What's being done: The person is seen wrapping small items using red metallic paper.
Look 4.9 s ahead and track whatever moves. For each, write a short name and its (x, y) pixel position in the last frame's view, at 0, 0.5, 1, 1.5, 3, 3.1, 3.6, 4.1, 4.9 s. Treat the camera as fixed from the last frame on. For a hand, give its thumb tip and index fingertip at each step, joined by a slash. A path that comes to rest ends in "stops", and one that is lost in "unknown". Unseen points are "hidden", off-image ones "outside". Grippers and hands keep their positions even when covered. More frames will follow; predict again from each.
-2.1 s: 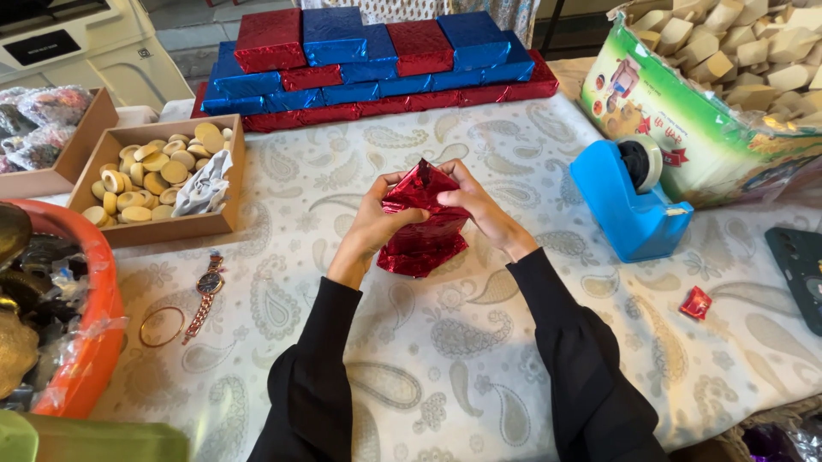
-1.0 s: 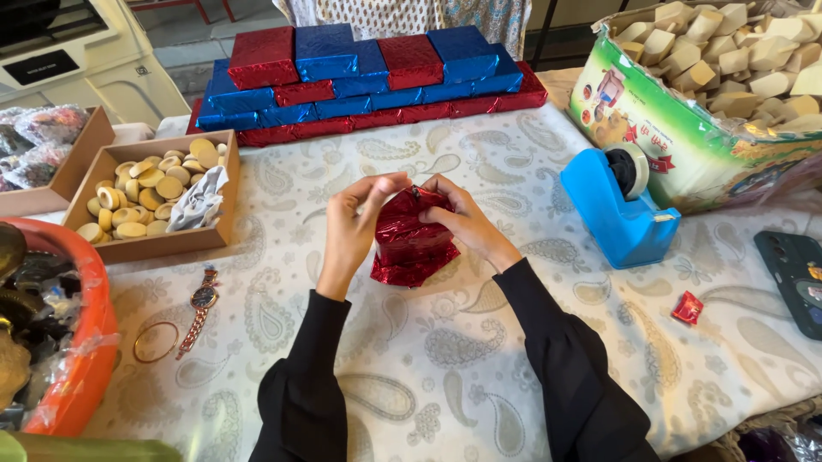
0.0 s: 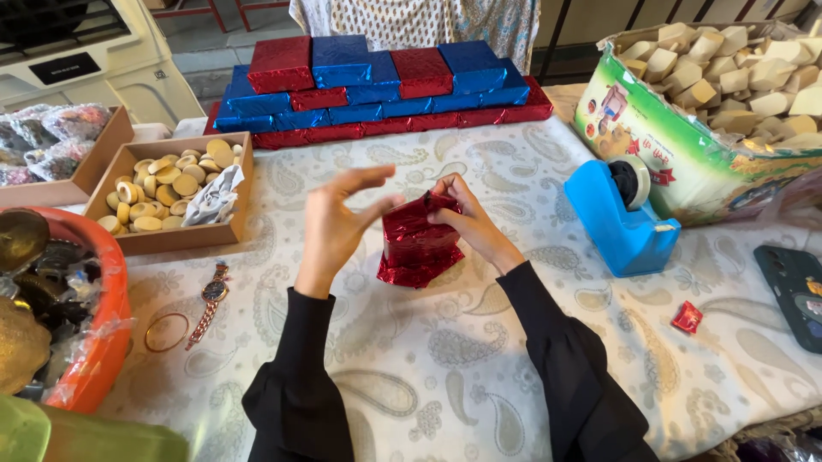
box wrapped in red metallic paper: (420, 240) (419, 244) (421, 239) (418, 238) (404, 235) (399, 232) (397, 228) (400, 223) (404, 221)
left hand: (397, 195)/(389, 170) (415, 221)/(419, 199) (423, 228)/(414, 177) (420, 227)/(407, 176) (397, 209)/(407, 192) (394, 207)/(403, 189) (394, 213)/(401, 189) (406, 195)/(379, 163) (412, 206)/(370, 167)
right hand: (431, 219)/(437, 198) (432, 217)/(442, 193) (433, 214)/(440, 194) (431, 222)/(437, 194) (430, 203)/(416, 194) (424, 200)/(413, 195) (421, 200)/(414, 195) (426, 200)/(419, 193) (431, 208)/(419, 195)

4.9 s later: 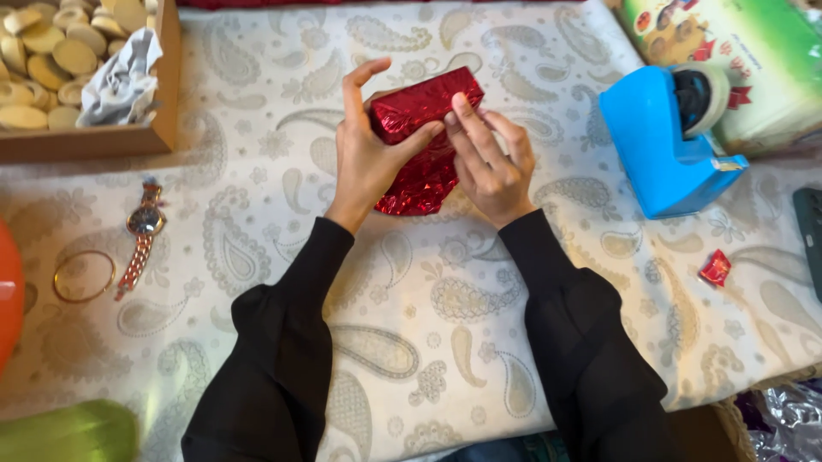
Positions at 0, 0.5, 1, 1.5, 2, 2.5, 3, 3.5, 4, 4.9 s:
left hand: (435, 124)/(382, 59) (440, 126)/(384, 74) (438, 129)/(385, 78) (435, 134)/(384, 83) (431, 135)/(380, 83) (432, 135)/(381, 82) (434, 135)/(386, 80) (431, 131)/(386, 78) (429, 123)/(393, 90) (428, 117)/(394, 87)
right hand: (460, 128)/(448, 110) (653, 77)/(670, 53) (726, 154)/(742, 157) (725, 166)/(734, 166) (746, 150)/(749, 150) (740, 179)/(771, 167) (735, 198)/(756, 201) (731, 200)/(751, 205) (696, 197)/(712, 200) (443, 113)/(465, 116)

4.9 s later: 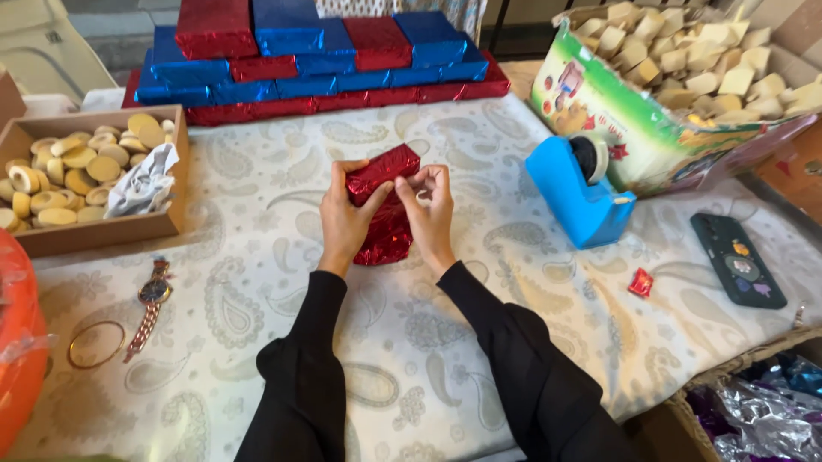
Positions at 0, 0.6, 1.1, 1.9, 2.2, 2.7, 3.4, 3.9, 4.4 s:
box wrapped in red metallic paper: (384, 205) (383, 206) (380, 198) (380, 200) (359, 195) (330, 170) (298, 159) (319, 168) (370, 194)
left hand: (389, 184)/(361, 166) (385, 184)/(358, 166) (379, 178)/(350, 162) (379, 178)/(350, 162) (345, 169)/(306, 148) (280, 145)/(248, 133) (220, 140)/(200, 140) (240, 173)/(251, 168) (310, 170)/(281, 145)
right hand: (400, 181)/(417, 181) (395, 182)/(415, 196) (396, 189)/(418, 188) (386, 184)/(411, 185) (410, 168)/(426, 145) (377, 192)/(386, 162) (398, 182)/(413, 149) (350, 198)/(377, 169) (391, 200)/(408, 133)

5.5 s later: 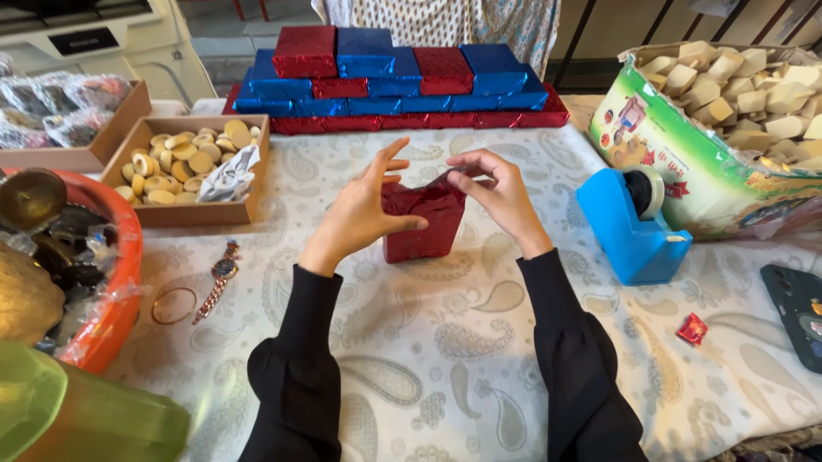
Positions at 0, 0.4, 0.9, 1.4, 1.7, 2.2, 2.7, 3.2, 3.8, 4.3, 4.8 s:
left hand: (424, 225)/(403, 137) (410, 229)/(386, 151) (409, 224)/(399, 161) (403, 221)/(393, 165) (404, 221)/(400, 175) (406, 217)/(400, 181) (409, 219)/(411, 181) (407, 223)/(411, 178) (406, 213)/(399, 162) (388, 193)/(371, 173) (403, 196)/(406, 184)
right hand: (454, 176)/(451, 163) (575, 209)/(569, 198) (519, 210)/(515, 198) (521, 253)/(500, 257) (478, 275)/(484, 275) (523, 157)/(553, 131) (502, 185)/(491, 183) (465, 210)/(480, 193) (471, 205)/(488, 156) (453, 208)/(475, 180) (455, 210)/(464, 186)

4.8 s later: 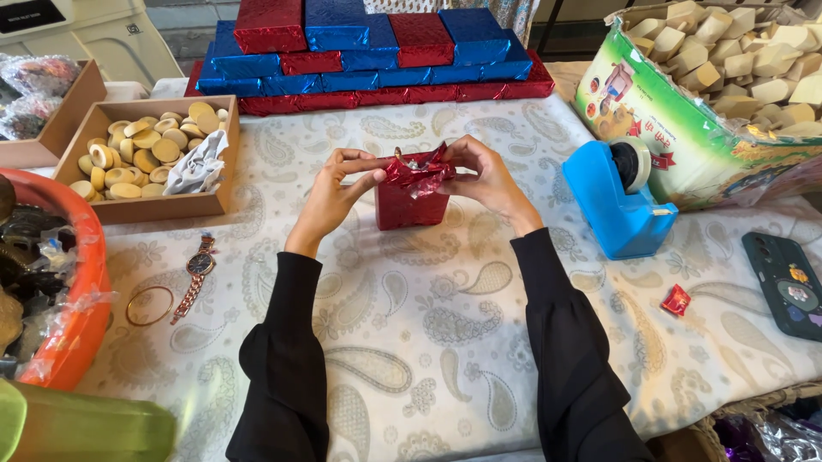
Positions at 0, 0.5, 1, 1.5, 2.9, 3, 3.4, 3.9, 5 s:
box wrapped in red metallic paper: (412, 190) (412, 185) (416, 186) (414, 186) (433, 193) (419, 190) (414, 192) (411, 179) (409, 177)
left hand: (383, 176)/(386, 163) (377, 157)/(377, 147) (373, 164)/(380, 163) (369, 144)/(363, 121) (436, 166)/(437, 146) (409, 140)/(412, 116) (408, 165)/(421, 142) (405, 116)/(402, 99) (333, 152)/(331, 150)
right hand: (438, 189)/(448, 163) (438, 189)/(457, 156) (442, 190)/(460, 158) (439, 191)/(455, 155) (440, 193)/(450, 161) (439, 192)/(451, 162) (437, 193)/(450, 163) (434, 193)/(428, 166) (435, 188)/(429, 152)

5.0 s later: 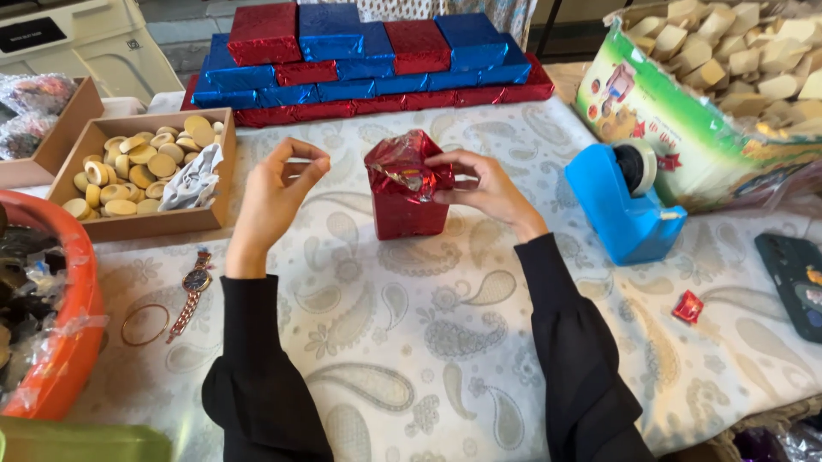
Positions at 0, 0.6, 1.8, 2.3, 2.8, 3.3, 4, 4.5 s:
left hand: (330, 166)/(328, 164) (384, 177)/(390, 174) (394, 183)/(369, 168) (396, 170)/(381, 174) (385, 181)/(375, 168) (349, 148)/(332, 140) (407, 194)/(407, 174) (406, 177)/(407, 157)
right hand: (434, 199)/(428, 163) (435, 201)/(432, 169) (436, 182)/(434, 169) stops

